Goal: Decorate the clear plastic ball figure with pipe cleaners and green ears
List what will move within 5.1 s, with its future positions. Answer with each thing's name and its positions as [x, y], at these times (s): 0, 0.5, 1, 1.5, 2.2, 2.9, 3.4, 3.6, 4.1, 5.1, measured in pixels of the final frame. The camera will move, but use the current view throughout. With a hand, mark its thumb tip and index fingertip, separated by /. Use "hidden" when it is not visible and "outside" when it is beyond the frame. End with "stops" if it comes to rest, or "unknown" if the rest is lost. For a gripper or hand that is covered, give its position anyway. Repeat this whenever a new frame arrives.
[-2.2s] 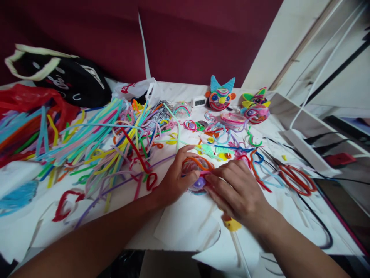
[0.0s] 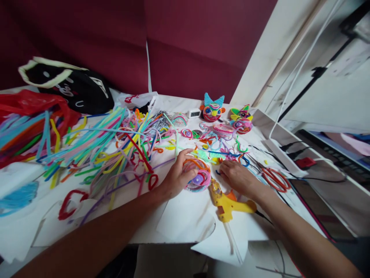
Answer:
short blue pipe cleaner piece: [219, 172] [220, 170] [215, 179] [213, 179] [212, 180] [213, 177] [215, 173] [216, 172] [218, 169] [220, 168]
left hand: [197, 170]/[193, 151] [196, 171]/[194, 151] [196, 170]/[195, 152] [195, 171]/[196, 154] [194, 163]/[197, 153] [194, 163]/[203, 162] [195, 163]/[201, 158] [195, 163]/[201, 158] [195, 163]/[199, 154] [206, 191]/[202, 157]
right hand: [221, 171]/[221, 176] [225, 174]/[220, 169] [219, 186]/[214, 174] [213, 187]/[212, 178] [211, 186]/[213, 180] [212, 183]/[216, 176] [214, 179]/[219, 172] [216, 177]/[220, 169] [217, 173]/[222, 167] [219, 172]/[223, 166]

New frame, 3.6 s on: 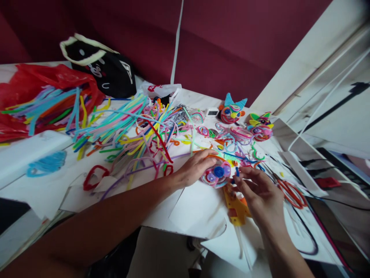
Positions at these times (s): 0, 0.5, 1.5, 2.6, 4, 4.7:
short blue pipe cleaner piece: [237, 172] [239, 171] [241, 170] [242, 170] [231, 180] [231, 180]
left hand: [216, 160]/[221, 156] [216, 160]/[219, 152] [225, 190]/[223, 155] [220, 186]/[223, 156] [218, 187]/[223, 156] [218, 191]/[222, 156]
right hand: [237, 177]/[240, 171] [237, 174]/[242, 169] [240, 173]/[243, 168] [241, 174]/[244, 169] [242, 178]/[237, 178] [242, 179]/[238, 180]

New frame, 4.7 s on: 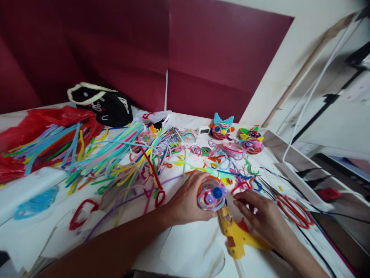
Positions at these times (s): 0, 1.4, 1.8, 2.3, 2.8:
lilac-pink pipe cleaner: hidden [217, 147] [212, 151] [206, 183] [229, 209]
left hand: [213, 217]/[213, 177] [192, 171]/[196, 164] [196, 176]/[199, 171] [204, 183]/[205, 186] [210, 191]/[206, 196]
right hand: [236, 201]/[233, 202] [208, 139]/[212, 143] [214, 156]/[221, 159] [211, 185]/[210, 190] [228, 209]/[227, 213]

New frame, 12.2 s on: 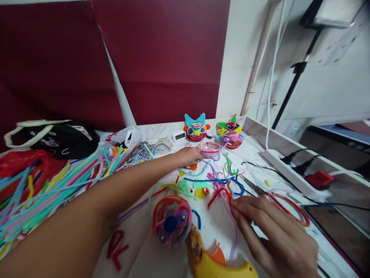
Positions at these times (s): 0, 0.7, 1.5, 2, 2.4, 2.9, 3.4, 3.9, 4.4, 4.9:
short cream-white pipe cleaner: hidden [192, 144] [191, 156] [191, 166] [186, 190] [180, 229] [165, 241] [147, 245] [142, 253] [142, 240]
left hand: [201, 161]/[199, 162] [194, 142]/[194, 141] [191, 155]/[187, 154] [188, 167]/[191, 167] [178, 183]/[182, 184] [151, 207]/[158, 205] [143, 222]/[152, 220] [142, 241]/[150, 238] [138, 244]/[145, 243] [137, 240]/[143, 240]
right hand: [244, 215]/[236, 209] [238, 212]/[231, 207] [188, 160]/[196, 164] [185, 174]/[196, 173] [186, 196]/[197, 194] [183, 238]/[191, 237] [172, 246]/[174, 246] [148, 243]/[149, 243] [139, 251]/[149, 263] [143, 241]/[145, 251]

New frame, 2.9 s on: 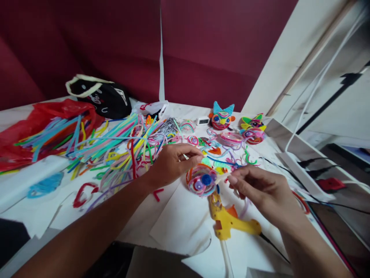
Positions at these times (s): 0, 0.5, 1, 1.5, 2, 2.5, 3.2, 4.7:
short cream-white pipe cleaner: [223, 177] [207, 183] [194, 182] [187, 187] [185, 182] [185, 176] [182, 172] [230, 173]
left hand: [201, 159]/[203, 160] [191, 168]/[196, 169] [191, 179]/[193, 180] [184, 182]/[186, 184] [181, 181]/[184, 182] [183, 173]/[182, 182] [185, 170]/[184, 174] [224, 170]/[223, 179]
right hand: [228, 180]/[229, 184] [215, 185]/[215, 186] [197, 180]/[196, 181] [189, 184]/[194, 193] [188, 181]/[186, 189] [187, 169]/[189, 175] [186, 172]/[189, 175] [238, 188]/[235, 183]

